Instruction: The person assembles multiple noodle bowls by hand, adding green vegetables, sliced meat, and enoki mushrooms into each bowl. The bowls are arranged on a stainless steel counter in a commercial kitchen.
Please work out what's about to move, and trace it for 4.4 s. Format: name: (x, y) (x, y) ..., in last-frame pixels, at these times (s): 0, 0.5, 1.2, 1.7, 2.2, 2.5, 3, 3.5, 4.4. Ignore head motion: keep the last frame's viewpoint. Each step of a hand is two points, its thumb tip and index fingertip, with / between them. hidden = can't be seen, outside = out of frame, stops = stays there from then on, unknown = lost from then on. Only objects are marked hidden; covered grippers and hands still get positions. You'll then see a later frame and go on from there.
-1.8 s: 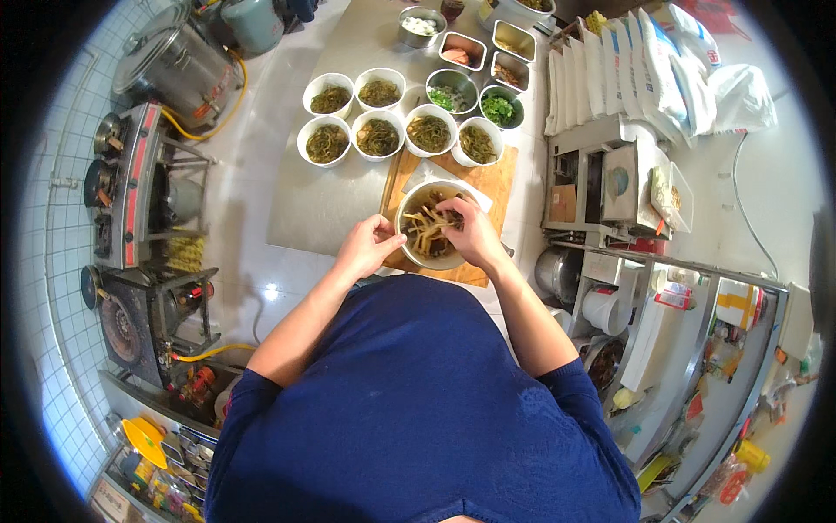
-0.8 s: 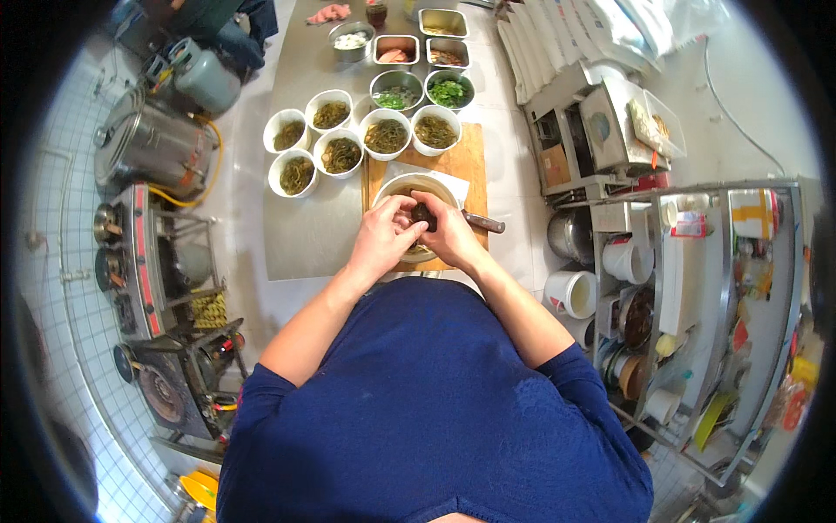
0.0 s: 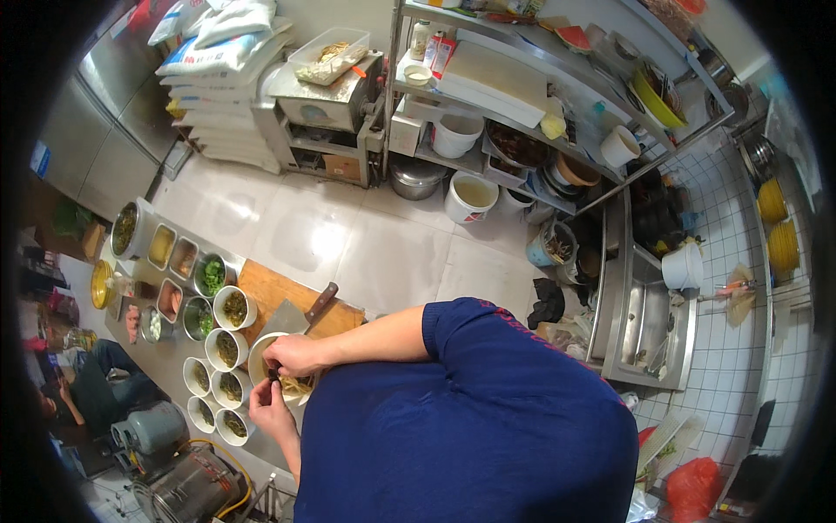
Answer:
dark wood ear mushroom piece: (274, 374) (271, 375) (278, 388) (268, 394) (281, 376) (280, 378) (281, 378) (278, 381) (289, 357)
left hand: (274, 382)/(268, 379) (278, 379)/(271, 377) (280, 389)/(271, 388) (268, 387)/(263, 389) (285, 371)/(278, 366) (282, 382)/(273, 378) stops
right hand: (281, 371)/(275, 367) (281, 376)/(274, 370) (284, 384)/(280, 379) (304, 366)/(299, 365) (283, 363)/(265, 356) (287, 369)/(274, 361) (290, 375)/(281, 370) (283, 373)/(275, 370) (278, 350)/(277, 348)

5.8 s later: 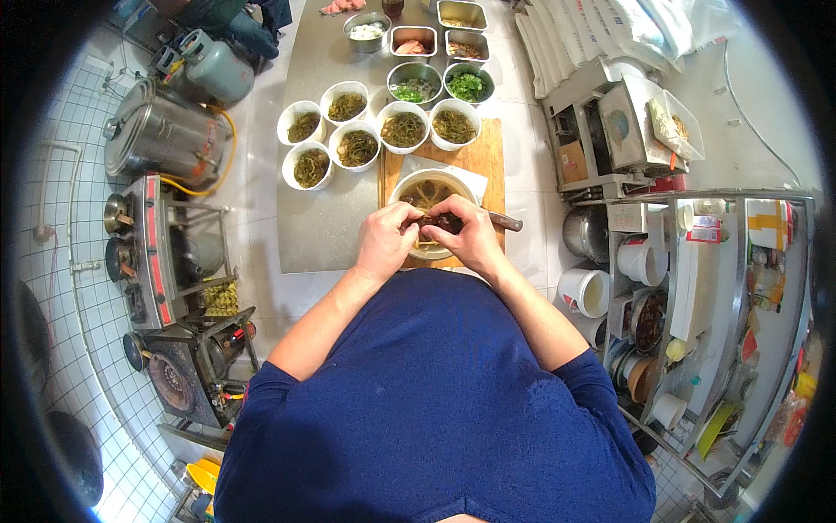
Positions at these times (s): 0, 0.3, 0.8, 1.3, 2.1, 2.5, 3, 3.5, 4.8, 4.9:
white tub of soaked mushrooms: (432, 213) (432, 213) (432, 213) (438, 216) (437, 220) (436, 220) (436, 222) (541, 302) (667, 399) (671, 392)
dark wood ear mushroom piece: (436, 222) (440, 222) (461, 206) hidden hidden hidden hidden hidden hidden hidden
left hand: (418, 225)/(418, 215) (424, 224)/(424, 211) (400, 216)/(399, 199) (400, 222)/(394, 197) (406, 223)/(401, 213) (405, 224)/(400, 215) (403, 237)/(403, 238) (496, 299)/(495, 296) (659, 384)/(657, 383) (665, 378)/(662, 376)
right hand: (427, 230)/(433, 217) (431, 223)/(434, 215) (450, 208)/(450, 199) (417, 227)/(423, 213) (455, 223)/(456, 201) (466, 225)/(456, 211) (452, 238)/(449, 226) (499, 308)/(498, 301) (536, 494)/(538, 496) (540, 493)/(542, 497)

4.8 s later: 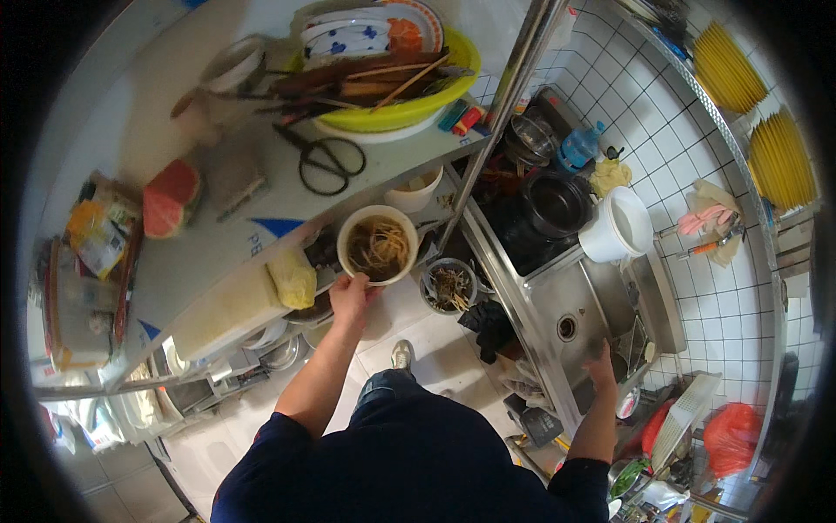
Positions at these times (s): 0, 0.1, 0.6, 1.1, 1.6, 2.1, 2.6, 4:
white tub of soaked mushrooms: (378, 246) (365, 234) (361, 224) (361, 224) (361, 224) hidden hidden hidden
left hand: (363, 275)/(366, 276) (352, 259)/(353, 262) (358, 286)/(353, 287) (408, 437)/(399, 437) (453, 498)/(450, 499) (476, 508)/(479, 510) outside outside
right hand: (595, 354)/(600, 343) (594, 347)/(602, 335) (568, 334)/(572, 326) (544, 314)/(548, 315) (480, 354)/(483, 348) (328, 491)/(316, 492) outside outside

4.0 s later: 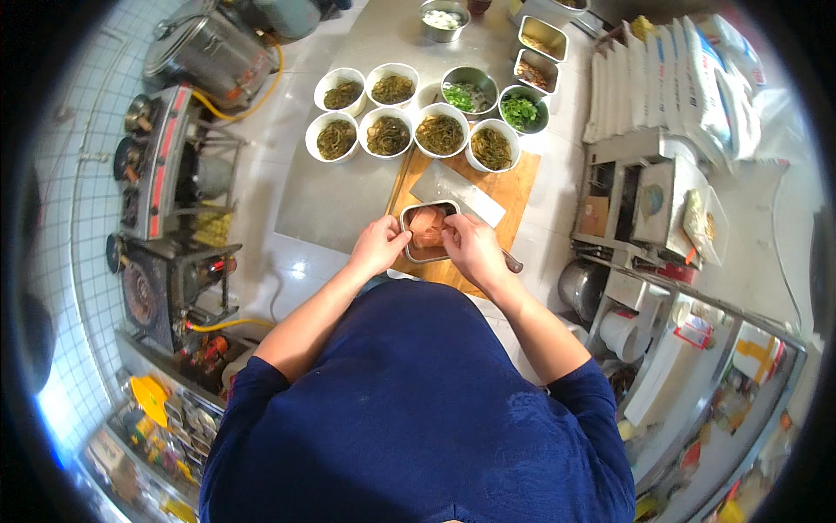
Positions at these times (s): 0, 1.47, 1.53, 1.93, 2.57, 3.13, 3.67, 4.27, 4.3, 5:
pink luncheon meat slice: hidden (423, 208) (424, 207) (426, 203) (433, 203) (434, 193) (438, 200) (495, 155) (496, 151) (493, 142)
left hand: (408, 236)/(399, 236) (410, 186)/(433, 193) (411, 185)/(431, 193) (416, 185)/(425, 191) (435, 205)/(442, 194) (435, 196)/(442, 188) (435, 203)/(446, 195) (433, 192)/(440, 188) (432, 192)/(439, 188) (413, 182)/(440, 182)
right hand: (443, 237)/(449, 227) (430, 218)/(429, 206) (432, 213)/(429, 204) (434, 205)/(428, 206) (450, 197)/(445, 201) (443, 202)/(441, 200) (451, 199)/(453, 202) (491, 169)/(496, 167) (496, 163)/(501, 162) (446, 192)/(448, 183)

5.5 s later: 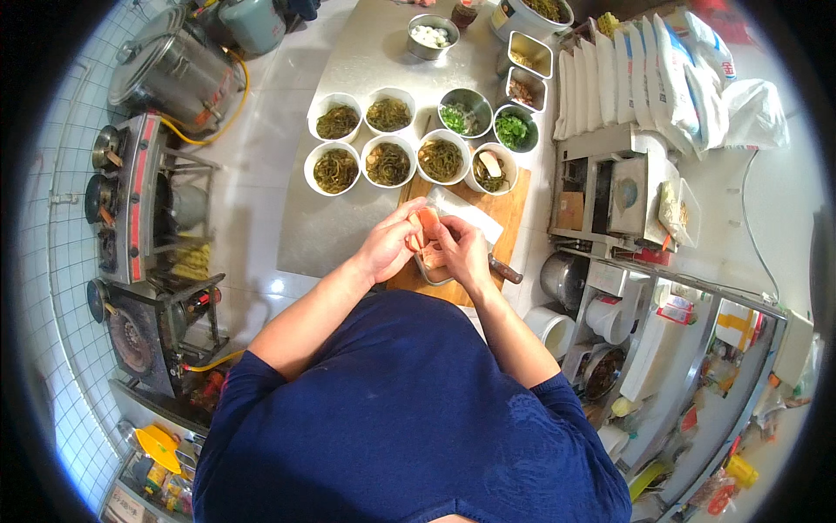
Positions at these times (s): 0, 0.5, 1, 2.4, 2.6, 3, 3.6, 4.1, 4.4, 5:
pink luncheon meat slice: (428, 221) (441, 160) stops
pink luncheon meat slice: hidden (411, 221) (417, 208) (383, 111) stops
pink luncheon meat slice: hidden hidden hidden (393, 203) (402, 203) (396, 193) (386, 178) (378, 167) stops
pink luncheon meat slice: hidden hidden hidden hidden (387, 221) (380, 223) (376, 220) (397, 164) (389, 157) (389, 157)
pink luncheon meat slice: hidden hidden hidden hidden hidden hidden hidden (349, 208) (331, 176) (338, 172)
left hand: (414, 221)/(425, 200) (407, 222)/(412, 198) (405, 210)/(413, 194) (380, 202)/(388, 180) (383, 207)/(395, 188) (362, 202)/(383, 193) (354, 197)/(378, 190) (327, 186)/(343, 179) (308, 164)/(320, 152) (388, 234)/(393, 230)
right hand: (435, 226)/(434, 223) (449, 186)/(455, 177) (426, 215)/(420, 209) (400, 209)/(396, 204) (413, 204)/(409, 204) (389, 221)/(389, 213) (379, 222)/(376, 211) (403, 170)/(413, 158) (433, 200)/(436, 193) (434, 258)/(435, 249)

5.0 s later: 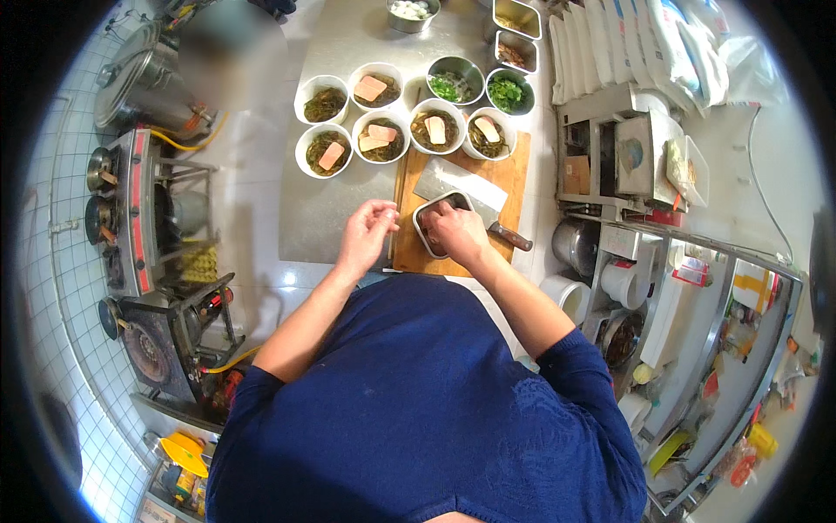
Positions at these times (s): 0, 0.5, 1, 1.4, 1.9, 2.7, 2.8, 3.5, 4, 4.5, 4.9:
square steel pan of sliced meat: (444, 225) (452, 228) (450, 226) (448, 229) (451, 228) (451, 229) (448, 230) (453, 228) (458, 228) stops
pink luncheon meat slice: hidden hidden hidden (442, 227) (450, 228) (324, 99) stops
left hand: (388, 210)/(393, 207) (391, 221)/(392, 216) (406, 223)/(405, 218) (426, 235)/(421, 211) (440, 230)/(440, 217) (318, 129)/(323, 131) (331, 154)/(334, 153) (387, 234)/(388, 228) (389, 239)/(389, 234) (388, 231)/(388, 225) (389, 231)/(389, 225)
right hand: (438, 232)/(439, 222) (444, 234)/(449, 231) (445, 234)/(445, 230) (456, 225)/(458, 224) (463, 222)/(461, 223) (483, 227)/(483, 222) (473, 231)/(473, 224) (460, 225)/(463, 225) (451, 227)/(457, 224) stops

